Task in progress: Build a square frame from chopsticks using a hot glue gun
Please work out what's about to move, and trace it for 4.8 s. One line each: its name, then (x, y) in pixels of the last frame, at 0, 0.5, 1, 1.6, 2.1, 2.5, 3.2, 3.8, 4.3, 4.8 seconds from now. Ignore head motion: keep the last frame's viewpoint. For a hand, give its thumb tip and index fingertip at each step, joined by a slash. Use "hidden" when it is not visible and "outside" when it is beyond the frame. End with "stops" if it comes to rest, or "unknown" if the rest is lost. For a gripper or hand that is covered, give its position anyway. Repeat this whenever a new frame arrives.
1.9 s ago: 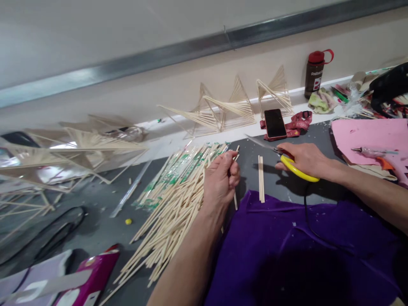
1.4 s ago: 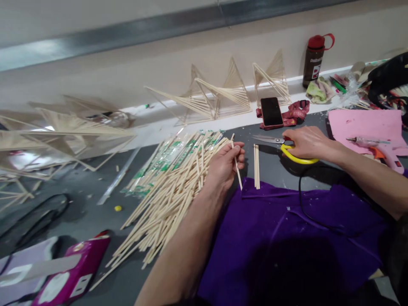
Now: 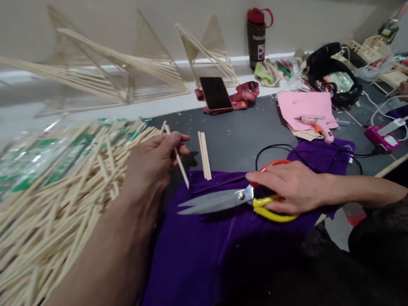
scissors with red and yellow handles: (250, 196) (325, 149) (368, 141) (351, 136) (352, 137) (348, 132) (340, 123) stops
wooden chopstick: (178, 157) (184, 158) (187, 155) (188, 157) (188, 159) (189, 158) (187, 160) (174, 166) (185, 166) (180, 165)
left hand: (182, 136)/(188, 140) (196, 141)/(196, 143) (198, 141)/(198, 142) (201, 144)/(200, 142) (200, 142)/(198, 142) (200, 142)/(199, 142) (199, 141)/(199, 144) (174, 135)/(182, 142) (183, 140)/(193, 148) (183, 139)/(190, 149)
right hand: (264, 204)/(245, 178) (332, 154)/(322, 133) (374, 146)/(371, 130) (357, 141)/(354, 127) (356, 141)/(356, 128) (349, 135)/(350, 126) (339, 126)/(338, 119) (216, 142)/(226, 144) (182, 115)/(183, 118) (215, 103)/(212, 105)

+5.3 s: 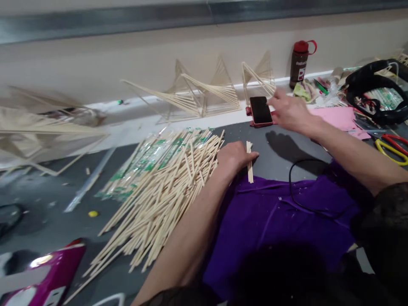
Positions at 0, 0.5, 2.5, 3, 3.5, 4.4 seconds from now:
small bunch of wooden chopsticks: (250, 162) (248, 161) hidden hidden (257, 152) (265, 152)
left hand: (258, 154)/(246, 160) (250, 153)/(250, 155) (251, 194)/(253, 174) (244, 194)/(243, 181) (273, 159)/(258, 151) (279, 146)/(275, 161)
right hand: (276, 113)/(270, 106) (262, 125)/(258, 125) unknown

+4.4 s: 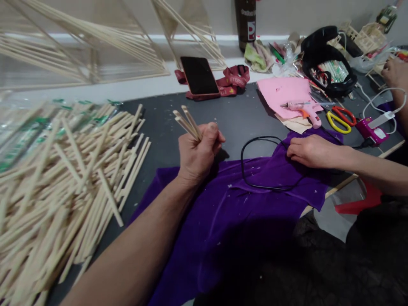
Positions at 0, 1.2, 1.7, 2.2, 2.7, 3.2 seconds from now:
small bunch of wooden chopsticks: (193, 129) (172, 110) (177, 115) (176, 117) (177, 119) (231, 159)
left hand: (218, 120)/(221, 143) (193, 117)/(192, 119) (185, 116)/(191, 122) (187, 123)/(191, 124) (187, 118)/(188, 123) (226, 167)/(228, 165)
right hand: (292, 157)/(289, 159) (140, 103)/(157, 114) (155, 105)/(168, 112) (170, 109)/(175, 115) (165, 109)/(172, 112) (207, 102)/(208, 102)

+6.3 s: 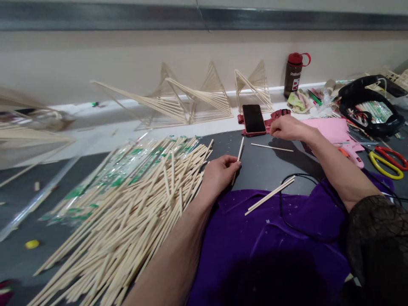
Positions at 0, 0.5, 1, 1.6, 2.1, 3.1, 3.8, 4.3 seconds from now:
wooden chopstick: hidden (238, 161) (244, 165) (252, 160) stops
wooden chopstick: (272, 147) (272, 148) (272, 139) (271, 136) (274, 136) (268, 136) hidden hidden
right hand: (277, 134)/(271, 137) (271, 150)/(268, 149) (270, 143)/(268, 141) (276, 137)/(274, 137) (276, 135)/(276, 135) (274, 136)/(270, 134) unknown

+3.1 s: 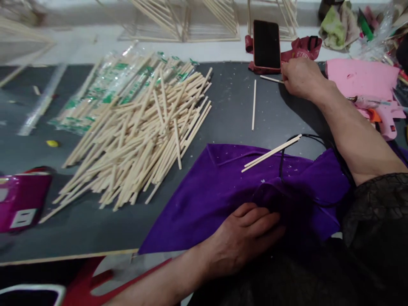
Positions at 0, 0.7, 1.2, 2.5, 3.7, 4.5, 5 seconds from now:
wooden chopstick: (254, 105) (254, 105) (254, 105) (254, 105) (243, 122) (244, 127) (242, 127)
wooden chopstick: (282, 82) hidden hidden (286, 87) (281, 98) (273, 103) (272, 102)
left hand: (269, 238)/(283, 232) (284, 243)/(297, 247) (340, 256)/(337, 228) (340, 256)/(343, 240) (245, 109)/(246, 106) (248, 102)/(251, 97) (250, 103)/(250, 98)

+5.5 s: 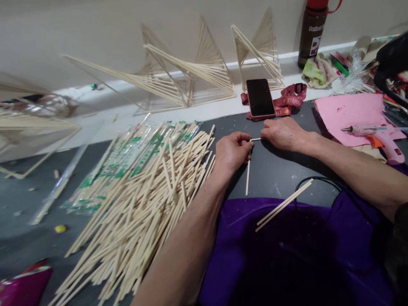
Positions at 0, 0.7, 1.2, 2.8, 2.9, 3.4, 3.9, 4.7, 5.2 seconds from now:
pink hot glue gun: (376, 137) (376, 137) (376, 137) (376, 137) (376, 137) (376, 137) (373, 135) (326, 90) (201, 83)
wooden chopstick: (249, 168) (248, 168) (249, 168) hidden (251, 167) (249, 169) (251, 169) (239, 208) (239, 208)
wooden chopstick: (272, 137) (270, 136) (270, 136) (275, 137) (277, 137) (281, 136) stops
right hand: (268, 135)/(266, 139) (267, 135)/(265, 138) (267, 135)/(263, 138) (278, 138)/(273, 143) (275, 138)/(271, 142) (333, 104)/(323, 109) (377, 142)/(382, 144) (348, 107)/(352, 101) (212, 115)/(242, 124)

